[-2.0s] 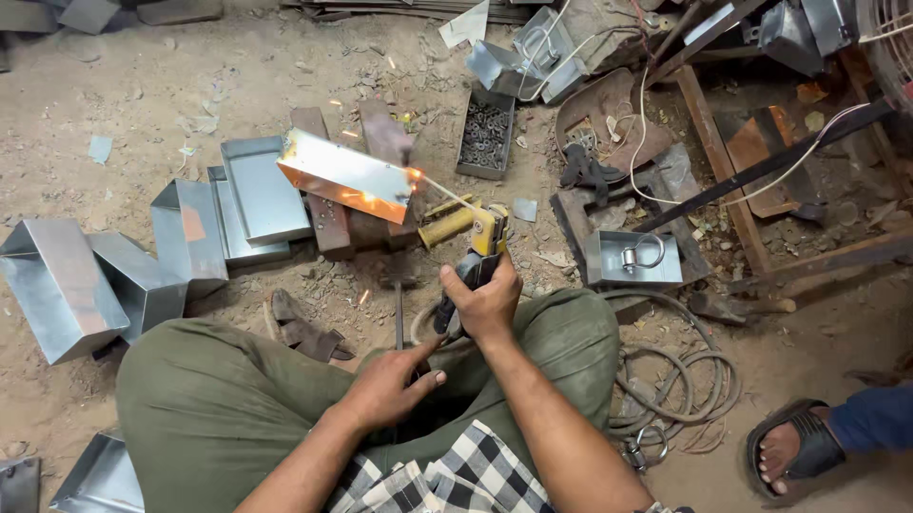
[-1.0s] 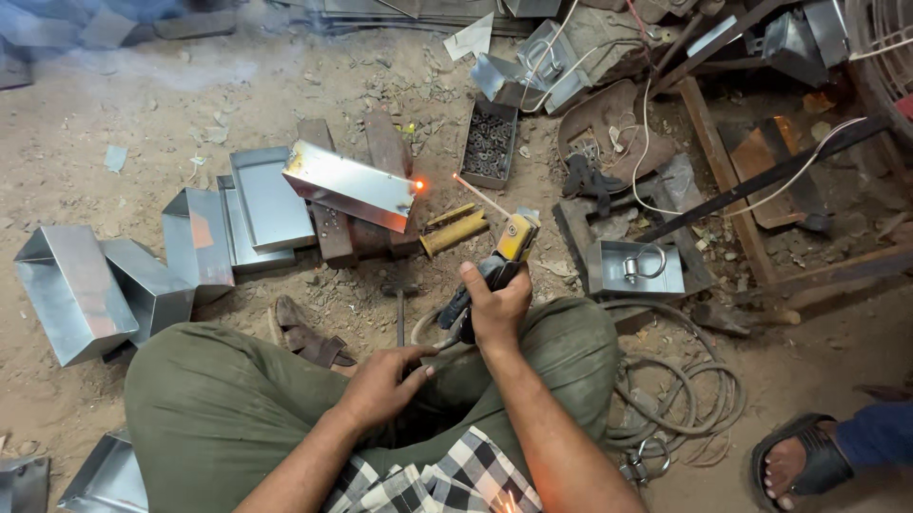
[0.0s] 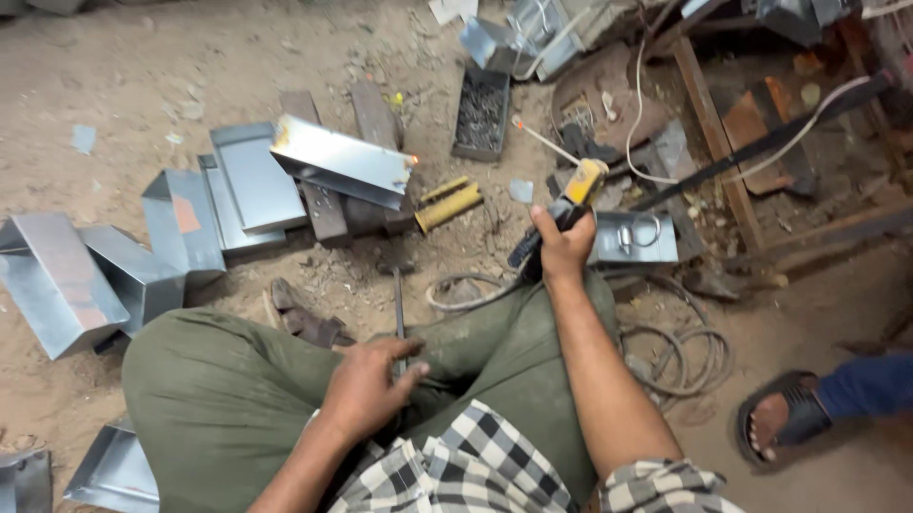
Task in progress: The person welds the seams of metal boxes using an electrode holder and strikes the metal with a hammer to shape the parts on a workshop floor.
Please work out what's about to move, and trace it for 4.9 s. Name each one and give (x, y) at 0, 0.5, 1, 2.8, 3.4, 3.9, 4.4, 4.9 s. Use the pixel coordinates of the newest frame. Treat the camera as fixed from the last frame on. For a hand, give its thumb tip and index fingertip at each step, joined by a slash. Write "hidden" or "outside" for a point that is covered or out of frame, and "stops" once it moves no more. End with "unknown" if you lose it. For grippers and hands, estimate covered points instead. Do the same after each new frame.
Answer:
yellow and black electrode holder: (568, 208) (563, 208) (560, 203) (562, 196) (567, 201) (571, 207) (554, 203) (547, 209)
galvanized sheet metal box: (57, 282) (57, 282) (57, 282) (57, 282) (57, 282) (57, 282) (38, 263) (230, 190)
left hand: (420, 361)/(411, 335) (337, 141)/(331, 142) (321, 179)/(305, 175) unknown
right hand: (537, 209)/(558, 206) (530, 208)/(551, 210) (528, 205)/(549, 205) (537, 192)/(556, 192) (543, 193)/(559, 192) (543, 199)/(558, 203) (524, 209)/(547, 200) (519, 215)/(544, 205)

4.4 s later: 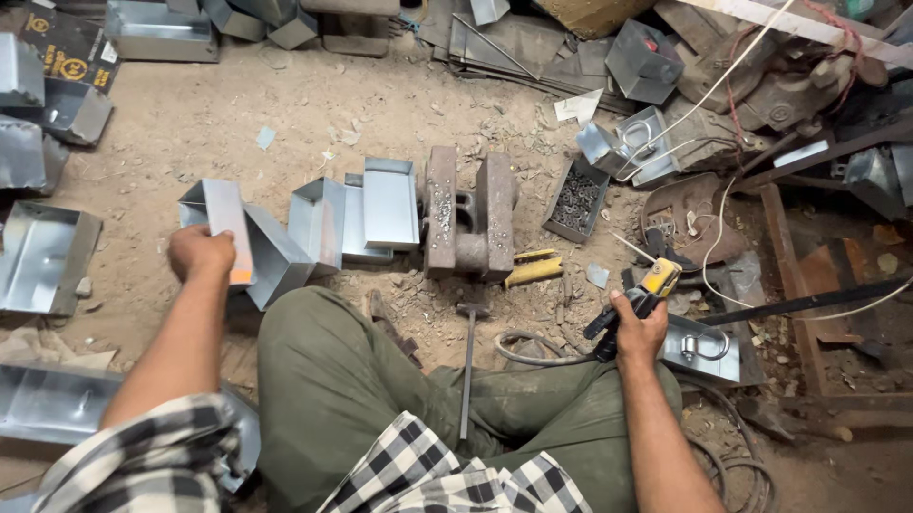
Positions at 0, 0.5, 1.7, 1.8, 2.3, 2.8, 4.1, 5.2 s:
yellow and black electrode holder: (645, 295) (637, 299) (641, 309) (643, 309) (635, 311) (635, 314) (598, 307) (596, 318)
galvanized sheet metal box: (217, 231) (382, 213) (496, 218) (496, 218) (496, 218) (496, 218) (496, 218) (501, 232)
left hand: (236, 235)/(223, 234) (364, 202)/(363, 197) (378, 381)/(371, 355) (382, 381)/(375, 355) (384, 369)/(378, 345) (383, 369)/(379, 344) (431, 313)/(429, 263) (470, 247)/(485, 203)
right hand: (615, 294)/(638, 291) (610, 297)/(634, 295) (615, 302)/(634, 298) (615, 303)/(636, 298) (606, 312)/(627, 314) (607, 317)/(624, 316) (565, 320)/(585, 311) (571, 322)/(585, 317)

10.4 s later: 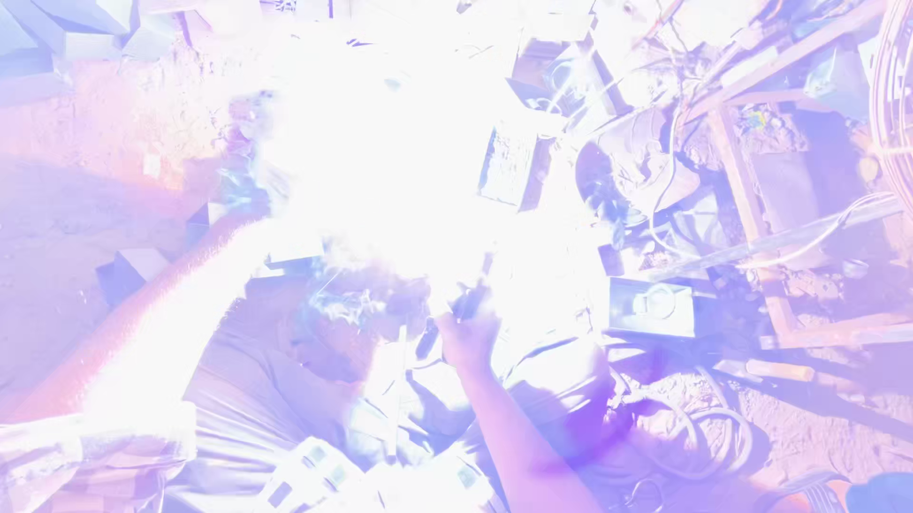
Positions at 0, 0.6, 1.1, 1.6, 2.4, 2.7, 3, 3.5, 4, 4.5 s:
yellow and black electrode holder: (464, 291) (461, 287) (463, 286) (476, 286) (480, 282) (496, 289) (468, 297) (472, 296) (478, 295) (482, 291)
galvanized sheet metal box: (346, 214) (347, 213) (348, 212) (350, 212) (364, 199) stops
left hand: (332, 227)/(337, 191) (334, 227)/(340, 188) (332, 227)/(339, 188) (335, 219)/(338, 186) (350, 225)/(345, 168) (395, 316)/(384, 268) (397, 337)/(398, 302) (419, 359)/(418, 321) (420, 362)/(421, 321) (419, 364)/(416, 313)
right hand: (436, 298)/(457, 289) (432, 296)/(452, 293) (433, 295)/(452, 291) (446, 299)/(469, 276) (449, 290)/(475, 285) (460, 289)/(479, 288) (437, 301)/(470, 281) (441, 301)/(474, 284) (446, 301)/(475, 288) (451, 295)/(480, 282)

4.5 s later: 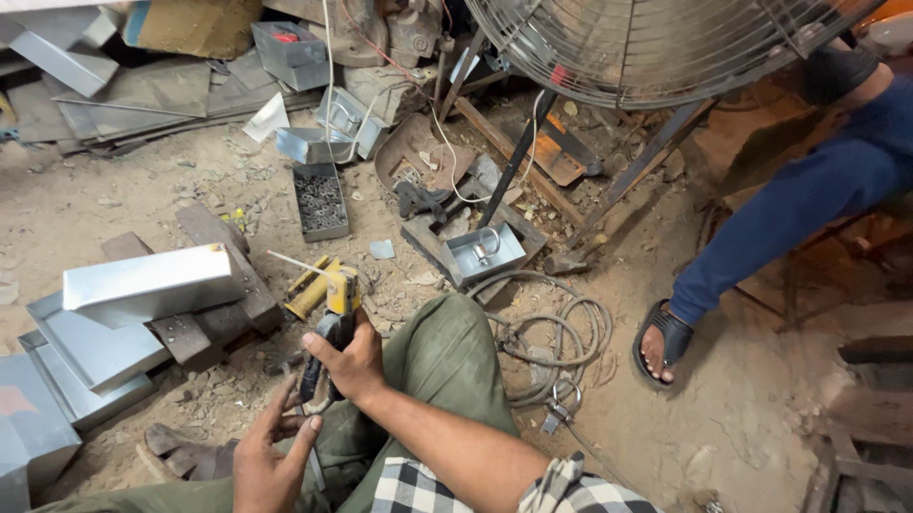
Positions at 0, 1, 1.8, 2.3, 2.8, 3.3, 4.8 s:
left hand: (318, 422)/(290, 379) (315, 420)/(289, 379) (316, 419)/(296, 380) (315, 420)/(294, 381) (315, 421)/(294, 383) (313, 420)/(293, 382) (310, 436)/(283, 444)

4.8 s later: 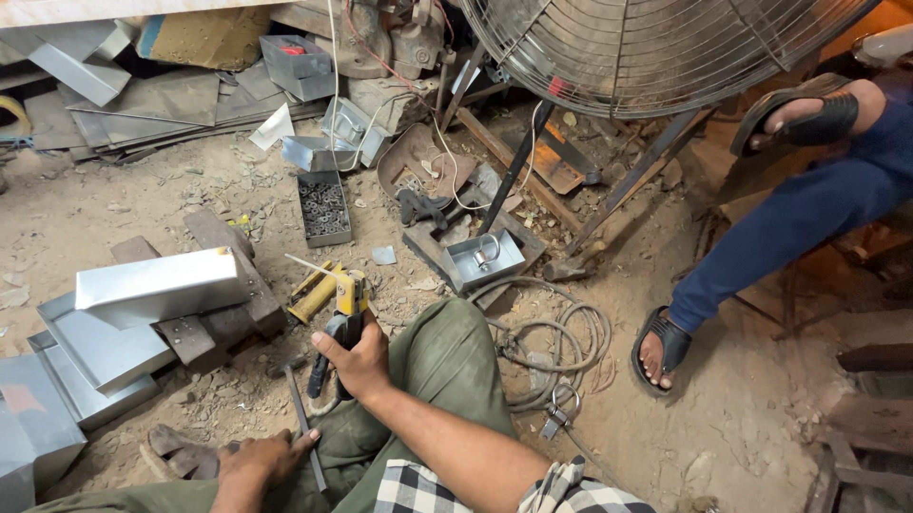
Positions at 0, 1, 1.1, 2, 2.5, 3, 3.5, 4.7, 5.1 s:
yellow and black electrode holder: (345, 322) (344, 322) (343, 322) (326, 327) (324, 326) (323, 329) (321, 329) (328, 334) (328, 336)
left hand: (314, 434)/(287, 441) (317, 430)/(284, 448) (313, 436)/(286, 443) (319, 409)/(306, 391) (318, 410)/(304, 391) (314, 412)/(304, 393) (315, 413)/(303, 395) (317, 418)/(307, 400) (320, 417)/(306, 405)
right hand: (314, 336)/(340, 319) (313, 340)/(339, 320) (314, 339)/(339, 320) (296, 346)/(317, 328) (296, 347)/(316, 332) (293, 349)/(315, 328) (291, 351)/(313, 336) (298, 355)/(321, 336) (297, 357)/(321, 341)

